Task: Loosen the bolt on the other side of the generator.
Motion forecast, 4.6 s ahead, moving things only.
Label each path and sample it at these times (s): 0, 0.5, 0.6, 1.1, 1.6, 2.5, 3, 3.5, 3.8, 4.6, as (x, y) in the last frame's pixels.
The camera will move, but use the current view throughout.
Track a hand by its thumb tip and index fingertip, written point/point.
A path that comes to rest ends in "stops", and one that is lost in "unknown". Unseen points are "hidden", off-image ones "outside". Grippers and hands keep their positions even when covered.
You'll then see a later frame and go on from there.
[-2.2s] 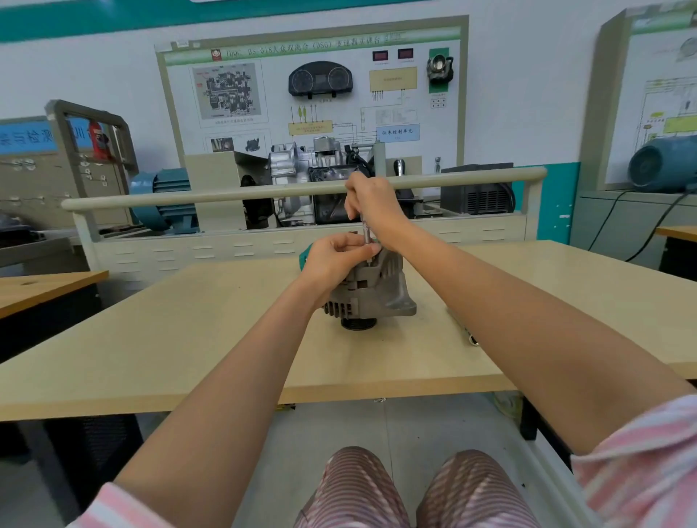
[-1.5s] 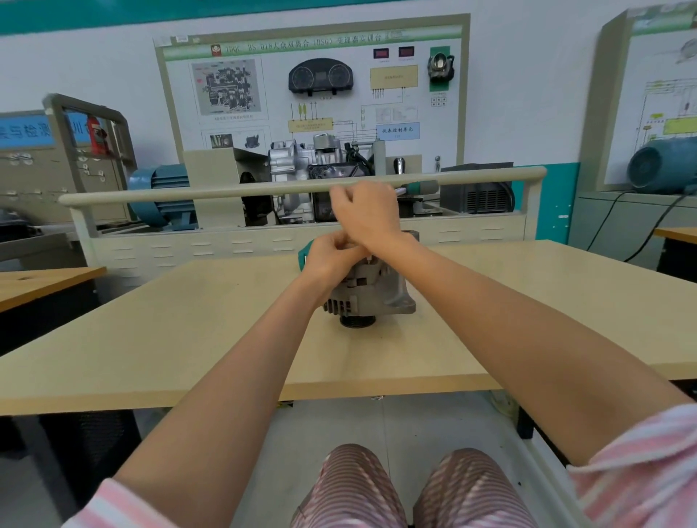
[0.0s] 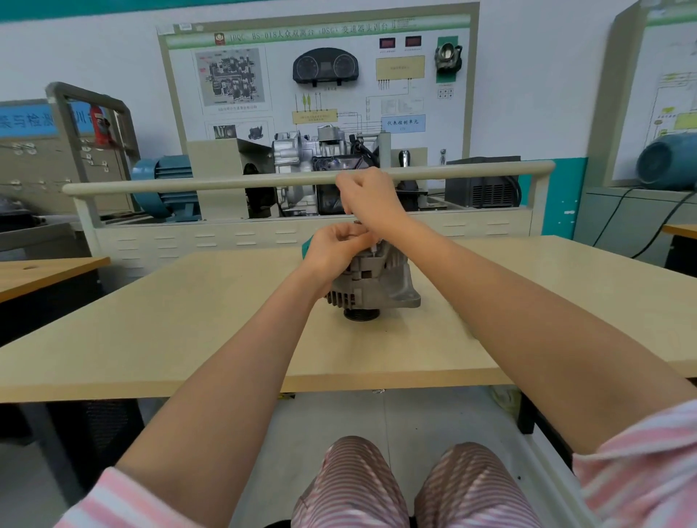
ratchet wrench with green-gray handle and socket extension: (413, 188) (413, 189) (411, 186) (411, 185) (410, 183) (416, 188) (372, 204) (418, 188) (428, 190) (426, 190)
left hand: (375, 237)/(377, 239) (366, 245)/(367, 240) (369, 243)/(370, 240) (379, 238)/(377, 238) (371, 241)/(370, 239) (366, 245)/(366, 241) (380, 234)/(382, 232) (362, 248)/(367, 241) stops
right hand: (341, 176)/(349, 206) (343, 192)/(358, 205) (340, 187)/(357, 211) (345, 171)/(355, 200) (338, 180)/(354, 210) (341, 180)/(357, 201) (362, 162)/(368, 185) (345, 184)/(358, 197) (360, 190)/(366, 187) (354, 190)/(367, 193)

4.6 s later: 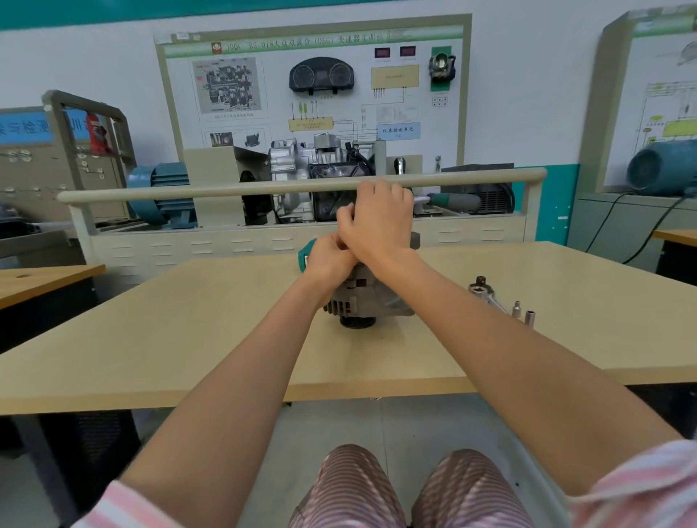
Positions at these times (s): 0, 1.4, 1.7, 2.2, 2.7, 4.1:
ratchet wrench with green-gray handle and socket extension: (420, 199) (369, 228) (415, 194) (373, 213) (412, 194) hidden
left hand: (362, 252)/(367, 249) (372, 243)/(379, 238) (364, 248)/(369, 245) (372, 241)/(378, 237) (365, 249)/(368, 244) (371, 244)/(373, 243)
right hand: (349, 199)/(363, 202) (360, 186)/(356, 211) (348, 188)/(353, 201) (364, 172)/(365, 210) (342, 191)/(351, 213) (348, 187)/(352, 212)

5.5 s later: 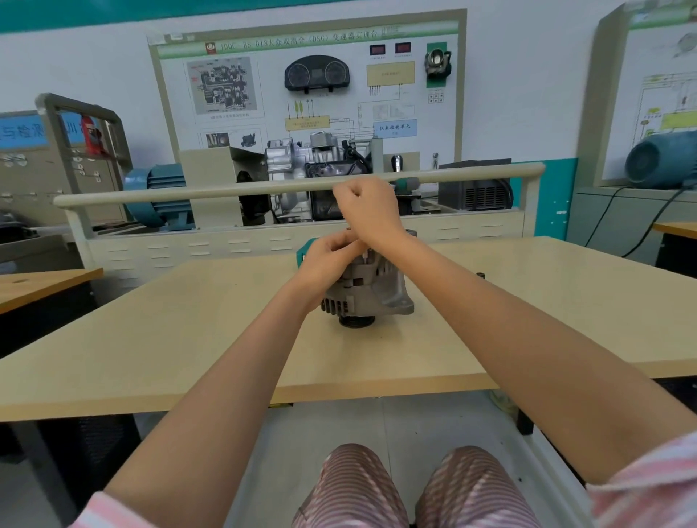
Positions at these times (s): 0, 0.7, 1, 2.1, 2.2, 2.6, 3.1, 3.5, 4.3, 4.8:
ratchet wrench with green-gray handle and socket extension: (399, 186) (409, 191) (410, 191) (413, 191) (413, 191) (361, 229) (408, 189) (363, 217) (362, 226) (414, 195)
left hand: (367, 241)/(375, 241) (356, 254)/(359, 249) (363, 242)/(369, 237) (365, 245)/(369, 241) (361, 248)/(364, 240) (366, 242)/(375, 234) (358, 249)/(361, 242) (369, 240)/(377, 233) (365, 241)/(373, 233) (356, 250)/(363, 246)
right hand: (340, 186)/(353, 211) (336, 198)/(348, 203) (347, 181)/(356, 209) (339, 196)/(345, 214) (341, 203)/(353, 198) (337, 185)/(348, 210) (334, 198)/(350, 207) (344, 178)/(355, 206) (341, 175)/(345, 210) (335, 198)/(355, 202)

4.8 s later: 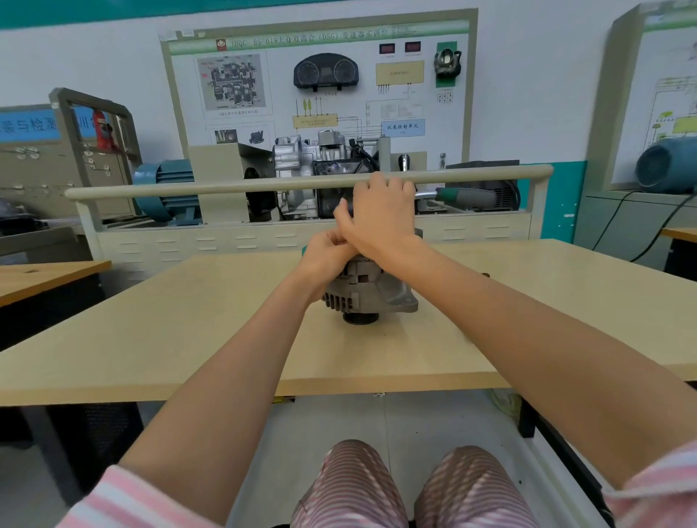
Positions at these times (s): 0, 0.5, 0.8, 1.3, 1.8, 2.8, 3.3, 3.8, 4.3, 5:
ratchet wrench with green-gray handle and socket extension: (420, 194) (368, 215) (419, 194) (367, 207) (411, 188) (408, 188) (412, 185) (403, 184) (412, 186) (366, 210)
left hand: (361, 247)/(369, 243) (374, 239)/(379, 234) (362, 246)/(366, 242) (375, 239)/(381, 235) (362, 247)/(367, 244) (373, 240)/(379, 237) (368, 246)/(372, 242) (367, 244)/(375, 243) (366, 244)/(372, 237) (376, 237)/(379, 237)
right hand: (342, 195)/(362, 200) (350, 174)/(352, 205) (348, 198)/(361, 199) (356, 167)/(354, 197) (338, 187)/(352, 207) (349, 175)/(363, 206) (343, 189)/(353, 216) (339, 182)/(351, 213) (342, 194)/(351, 205) (353, 173)/(349, 203)

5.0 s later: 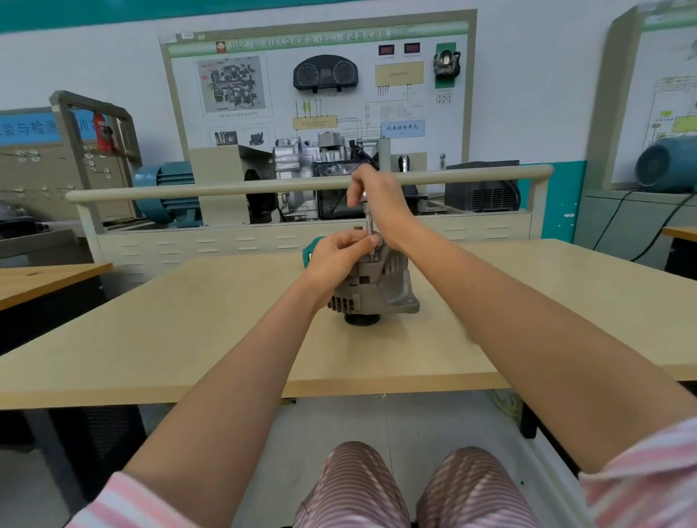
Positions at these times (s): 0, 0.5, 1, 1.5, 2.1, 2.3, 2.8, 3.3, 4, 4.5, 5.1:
ratchet wrench with green-gray handle and socket extension: (367, 211) (412, 187) (415, 190) (417, 194) (415, 187) (418, 192) (368, 224) (407, 183) (418, 188) (369, 208) (405, 188)
left hand: (377, 238)/(381, 239) (366, 248)/(373, 244) (377, 242)/(380, 244) (374, 241)/(379, 239) (366, 249)/(372, 246) (360, 250)/(366, 248) (374, 241)/(376, 236) (362, 249)/(368, 247) (358, 243)/(364, 240) (377, 241)/(380, 232) (372, 242)/(381, 239)
right hand: (354, 175)/(351, 204) (342, 188)/(353, 208) (353, 176)/(356, 207) (359, 177)/(365, 209) (345, 194)/(355, 211) (343, 193)/(359, 202) (350, 174)/(349, 210) (337, 181)/(344, 212) (345, 200)/(358, 197) (365, 166)/(365, 192) (348, 175)/(354, 207)

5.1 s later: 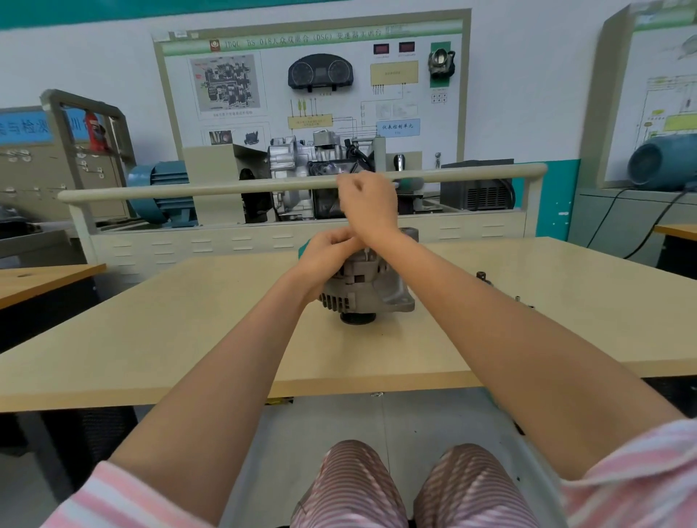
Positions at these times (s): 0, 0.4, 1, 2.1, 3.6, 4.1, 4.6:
ratchet wrench with green-gray handle and socket extension: (400, 186) (397, 187) (363, 205) hidden (398, 186) stops
right hand: (343, 174)/(348, 206) (343, 176)/(345, 208) (363, 156)/(357, 190) (351, 165)/(350, 197) (349, 167)/(347, 204) (362, 163)/(347, 200) (343, 178)/(345, 203)

